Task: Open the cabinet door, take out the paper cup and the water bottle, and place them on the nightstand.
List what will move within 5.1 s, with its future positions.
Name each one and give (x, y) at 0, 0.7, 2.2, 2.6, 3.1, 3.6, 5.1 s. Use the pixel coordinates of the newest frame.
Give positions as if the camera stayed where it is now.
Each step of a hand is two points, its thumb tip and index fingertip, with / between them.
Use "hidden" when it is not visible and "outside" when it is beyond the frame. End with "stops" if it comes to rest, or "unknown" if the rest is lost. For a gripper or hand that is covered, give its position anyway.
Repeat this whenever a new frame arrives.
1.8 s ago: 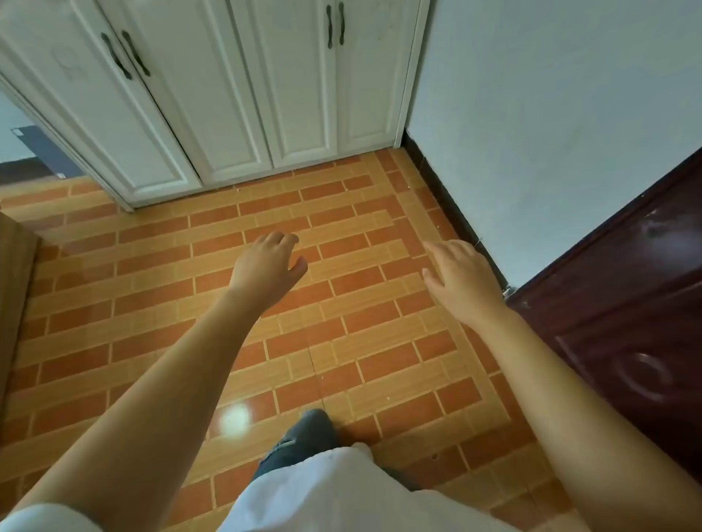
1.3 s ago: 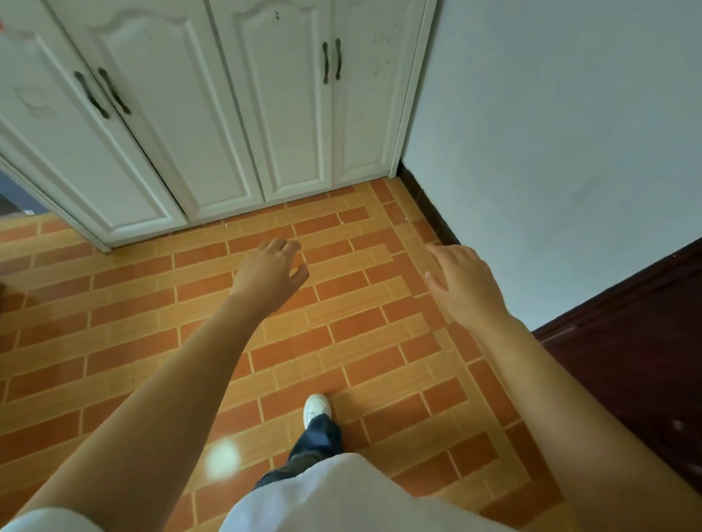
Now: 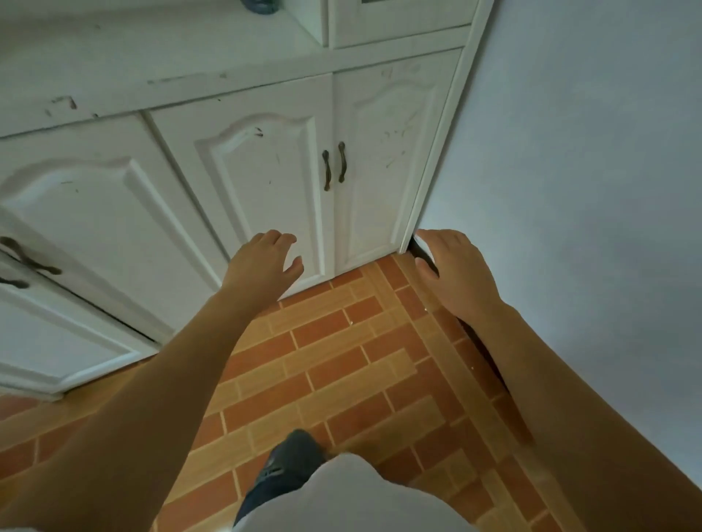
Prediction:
white cabinet door with glass pane: (401, 18) (401, 18) (401, 18) (401, 18) outside outside outside
left hand: (300, 254)/(293, 234) (311, 118)/(312, 108) outside outside outside outside (401, 19)/outside
right hand: (419, 257)/(419, 231) (372, 129)/(381, 116) outside outside outside outside outside

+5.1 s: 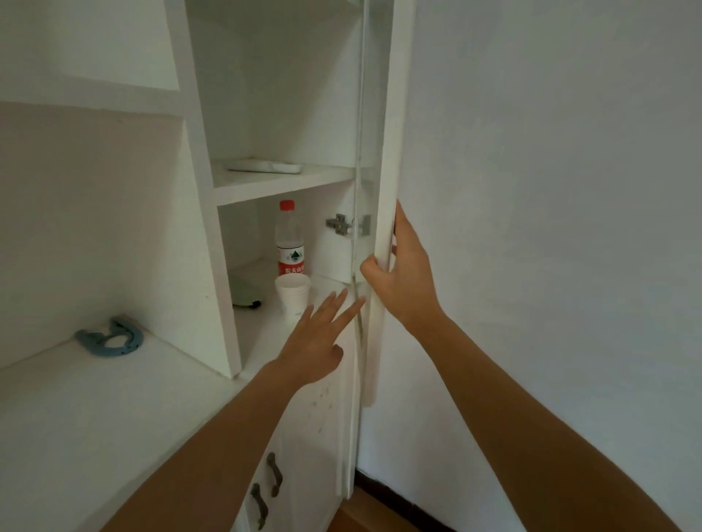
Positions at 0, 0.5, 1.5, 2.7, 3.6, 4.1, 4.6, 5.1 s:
white cabinet door with glass pane: (381, 176) (421, 183) (463, 166) (406, 208) stops
stack of white paper cups: (293, 296) (293, 296) (293, 296) (293, 296) (293, 296) (291, 293) (274, 288) (269, 289)
left hand: (337, 340)/(348, 288) (383, 337)/(403, 290) (450, 319)/(462, 282) (304, 334)/(282, 307) (297, 324)/(269, 311) (308, 301)/(274, 291) (291, 294)/(259, 283) (282, 293)/(256, 284)
right hand: (360, 254)/(388, 201) (435, 251)/(458, 213) (535, 242)/(553, 210) (362, 299)/(358, 271) (326, 295)/(321, 278) (303, 272)/(307, 256) (286, 265)/(290, 244) (295, 264)/(303, 246)

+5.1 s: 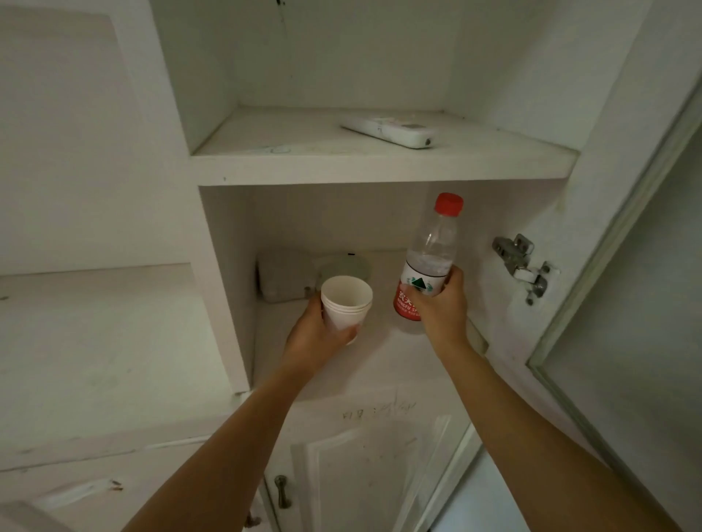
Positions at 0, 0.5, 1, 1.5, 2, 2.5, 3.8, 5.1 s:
stack of white paper cups: (346, 305) (336, 313) (302, 418) outside hidden hidden hidden hidden
water bottle with red cap: (429, 261) (457, 301) (502, 440) outside hidden hidden hidden hidden
left hand: (357, 319)/(337, 290) (356, 339)/(324, 299) (329, 453)/(286, 385) outside unknown
right hand: (403, 286)/(435, 264) (422, 330)/(465, 300) (446, 477)/(507, 426) outside unknown

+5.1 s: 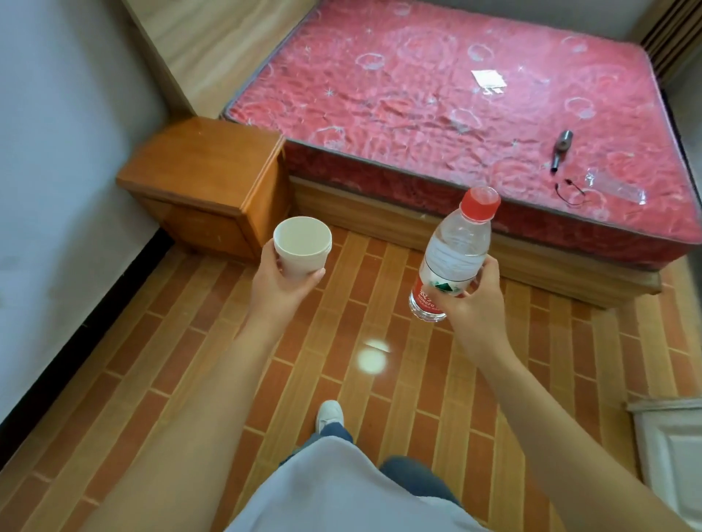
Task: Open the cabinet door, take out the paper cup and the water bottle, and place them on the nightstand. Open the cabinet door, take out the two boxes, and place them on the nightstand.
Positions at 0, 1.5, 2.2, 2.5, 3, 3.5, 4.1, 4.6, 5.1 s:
stack of white paper cups: (302, 247) (256, 57) (179, 45) (173, 50) (170, 88) (169, 132) stops
water bottle with red cap: (454, 256) (336, 32) (240, 8) (221, 12) (198, 63) (182, 102) (171, 103) (172, 105) (170, 72)
left hand: (324, 269)/(289, 232) (273, 70)/(244, 62) (200, 57)/(167, 56) (195, 63)/(162, 65) (189, 96)/(163, 99) (184, 134)/(161, 140) (178, 136)/(155, 141) (180, 145)/(156, 149) (148, 105)/(134, 107)
right hand: (423, 287)/(459, 249) (330, 56)/(340, 35) (247, 32)/(244, 11) (231, 33)/(224, 17) (207, 78)/(200, 63) (189, 116)/(184, 100) (178, 118)/(171, 100) (179, 121)/(170, 107) (180, 64)/(171, 64)

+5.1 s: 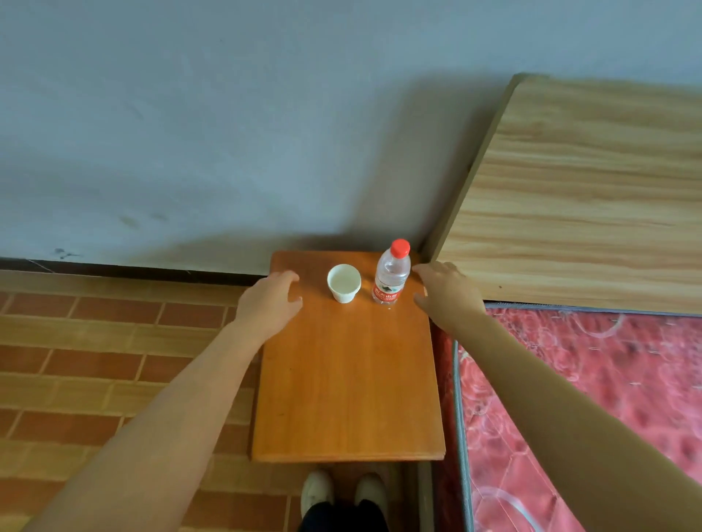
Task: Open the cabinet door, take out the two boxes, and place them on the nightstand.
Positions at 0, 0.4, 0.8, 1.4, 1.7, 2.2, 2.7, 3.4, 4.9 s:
left hand: (301, 293)/(297, 271) (203, 315)/(200, 271) outside unknown
right hand: (419, 289)/(416, 271) (386, 308)/(380, 264) (198, 396)/(169, 343) outside unknown

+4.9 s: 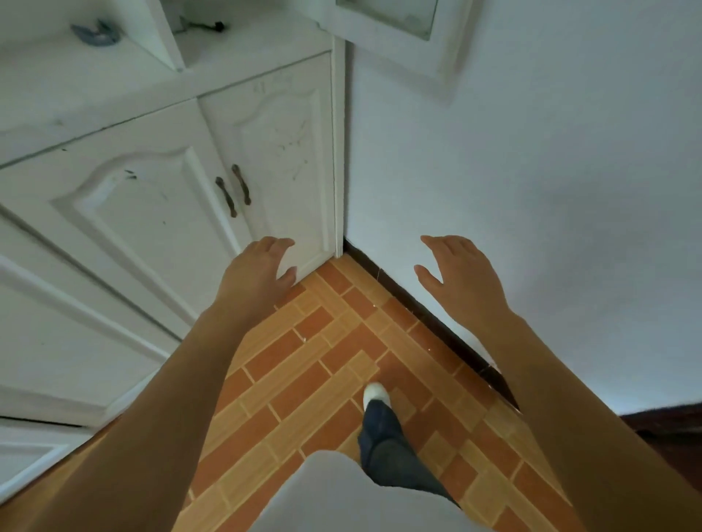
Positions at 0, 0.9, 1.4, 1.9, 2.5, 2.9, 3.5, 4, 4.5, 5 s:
translucent grey square box: (173, 16) (173, 16) (173, 16) (173, 16) (173, 16) (157, 3) (156, 5) (155, 8) outside (201, 10)
pale green cloud-shaped box: (206, 15) (206, 15) (206, 15) (206, 15) (206, 15) (207, 14) (217, 6) (231, 7) outside (265, 12)
left hand: (294, 264)/(291, 238) (266, 111)/(259, 96) (228, 52)/(220, 35) (206, 14)/outside (195, 21)/outside (189, 20)/outside (185, 14)/(159, 8) (181, 8)/(140, 3) outside (225, 18)/(179, 1)
right hand: (417, 264)/(425, 237) (340, 104)/(340, 90) (290, 47)/(289, 30) outside (228, 3)/outside (224, 11)/(231, 13) (231, 3)/(227, 1) (244, 3)/(241, 3) outside (279, 11)/(272, 3)

